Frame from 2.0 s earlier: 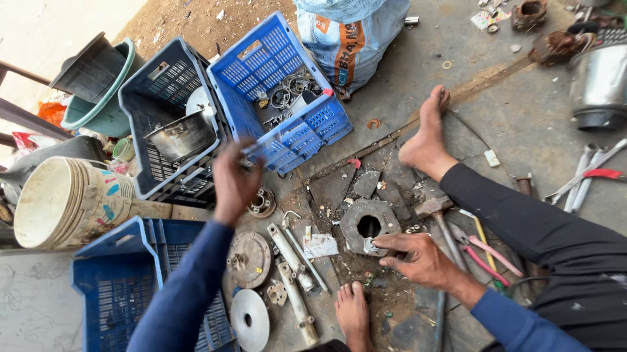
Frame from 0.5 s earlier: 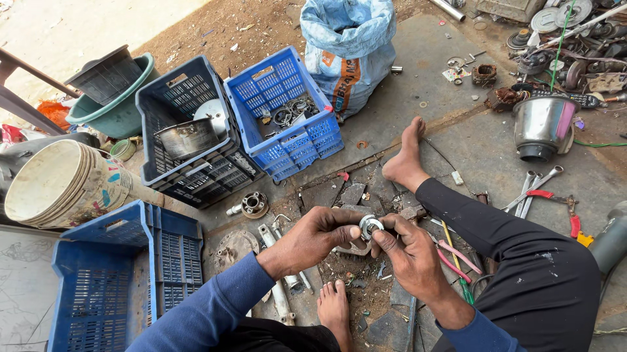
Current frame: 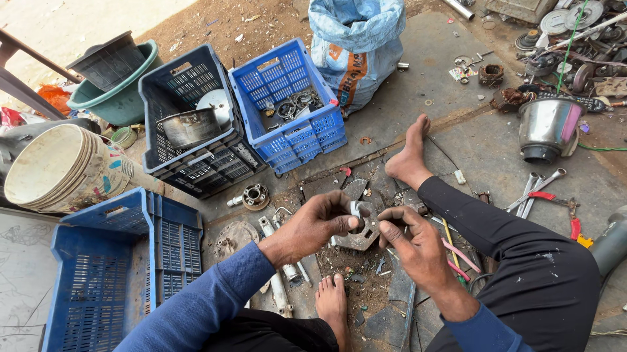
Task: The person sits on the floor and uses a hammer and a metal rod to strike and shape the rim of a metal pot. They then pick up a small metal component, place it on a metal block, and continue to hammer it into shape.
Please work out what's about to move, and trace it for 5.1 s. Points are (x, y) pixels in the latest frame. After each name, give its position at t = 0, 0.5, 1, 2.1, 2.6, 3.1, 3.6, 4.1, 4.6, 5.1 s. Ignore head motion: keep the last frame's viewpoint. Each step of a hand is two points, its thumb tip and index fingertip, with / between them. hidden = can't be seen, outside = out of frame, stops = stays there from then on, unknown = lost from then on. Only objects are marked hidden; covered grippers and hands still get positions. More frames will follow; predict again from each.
small shiny metal ring component: (357, 216) (335, 219) (340, 227) stops
steel chisel rod with flattened head: (409, 311) (409, 311) (409, 311) (409, 311) (409, 311) (409, 311) (398, 284) (327, 196) (310, 197) (317, 202)
left hand: (358, 220)/(359, 214) (345, 225)/(335, 217) (344, 228)/(337, 224) (342, 229)/(339, 223) (337, 232)/(334, 219) (416, 309)/(390, 311) (399, 302)/(386, 303) (342, 204)/(336, 194) (325, 200)/(315, 197) (330, 204)/(321, 200)
right hand: (383, 226)/(378, 221) (411, 235)/(414, 231) (407, 242)/(411, 234) (406, 245)/(410, 236) (406, 246)/(410, 237) (418, 236)/(428, 229) (416, 235)/(429, 228) (413, 233)/(424, 228) stops

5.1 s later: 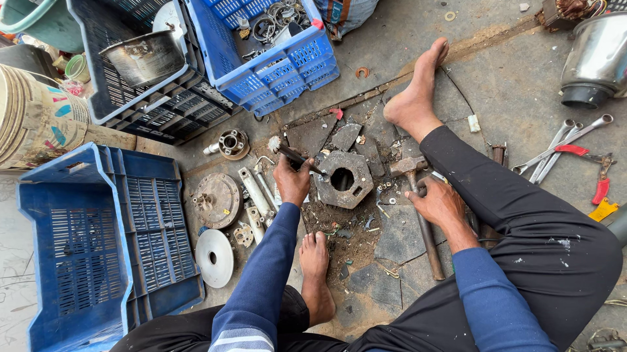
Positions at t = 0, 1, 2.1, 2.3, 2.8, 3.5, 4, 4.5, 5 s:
small shiny metal ring component: (324, 177) (324, 177) (324, 177) (324, 177) (324, 177) (336, 184) (344, 189) (349, 197) (353, 196)
steel chisel rod with flattened head: (296, 156) (301, 160) (301, 163) (300, 164) (300, 166) (300, 170) (286, 168) (311, 183) (317, 184)
left hand: (311, 159)/(300, 154) (316, 161)/(304, 156) (316, 162)/(309, 158) (316, 163)/(309, 159) (316, 164)/(309, 160) (312, 167)/(308, 166) (299, 163)/(296, 163) (322, 178)/(317, 177) (329, 179)/(324, 178)
right hand: (407, 195)/(421, 187) (408, 195)/(421, 188) (404, 200)/(406, 203) (402, 201)/(403, 205) (409, 219)/(421, 216) (326, 189)/(328, 173) (344, 188)/(342, 183) (359, 198)/(357, 197) (353, 207)/(358, 196)

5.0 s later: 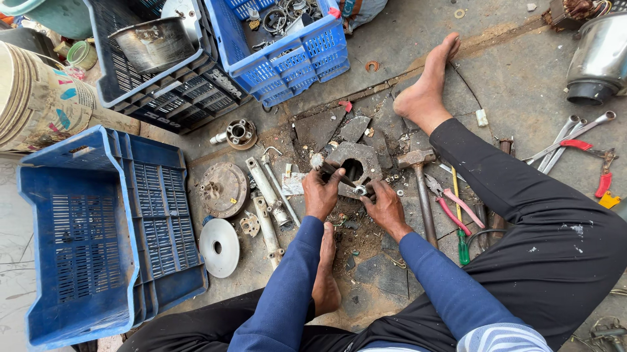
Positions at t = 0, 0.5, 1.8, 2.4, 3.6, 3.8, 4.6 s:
steel chisel rod with flattened head: (334, 173) (344, 175) (356, 177) (355, 178) (357, 173) (360, 176) (357, 181)
rusty hammer: (424, 197) (424, 197) (425, 195) (420, 195) (439, 210) (453, 196) (406, 222)
left hand: (343, 170)/(337, 169) (358, 176)/(349, 172) (371, 186)/(362, 172) (370, 184)/(351, 168) (366, 182)/(357, 171) (368, 182)/(360, 169) (364, 186)/(357, 177)
right hand: (363, 200)/(368, 189) (362, 199)/(367, 189) (418, 200)/(437, 188) (409, 187)/(423, 180) (435, 224)/(435, 178) (444, 228)/(455, 178) (396, 226)/(398, 193)

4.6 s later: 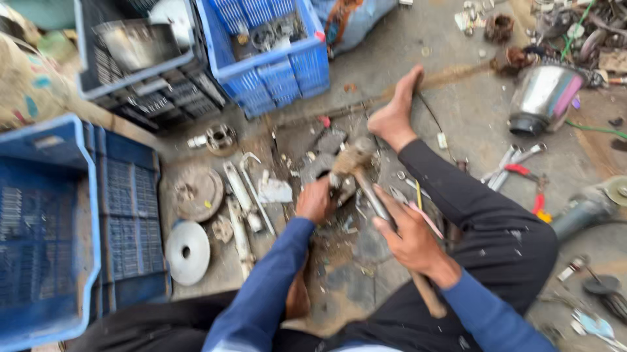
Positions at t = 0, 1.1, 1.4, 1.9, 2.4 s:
steel chisel rod with flattened head: (335, 183) (313, 176) (313, 178) (316, 181) (319, 186)
rusty hammer: (382, 210) (399, 216) stops
left hand: (342, 188)/(336, 180) (321, 179)/(320, 177) (323, 181)/(322, 180) (324, 182)/(322, 180) (329, 191)/(327, 185)
right hand: (373, 215)/(376, 183) (392, 220)/(409, 213) (345, 211)/(345, 199) (347, 198)/(346, 195) (348, 195)/(348, 194)

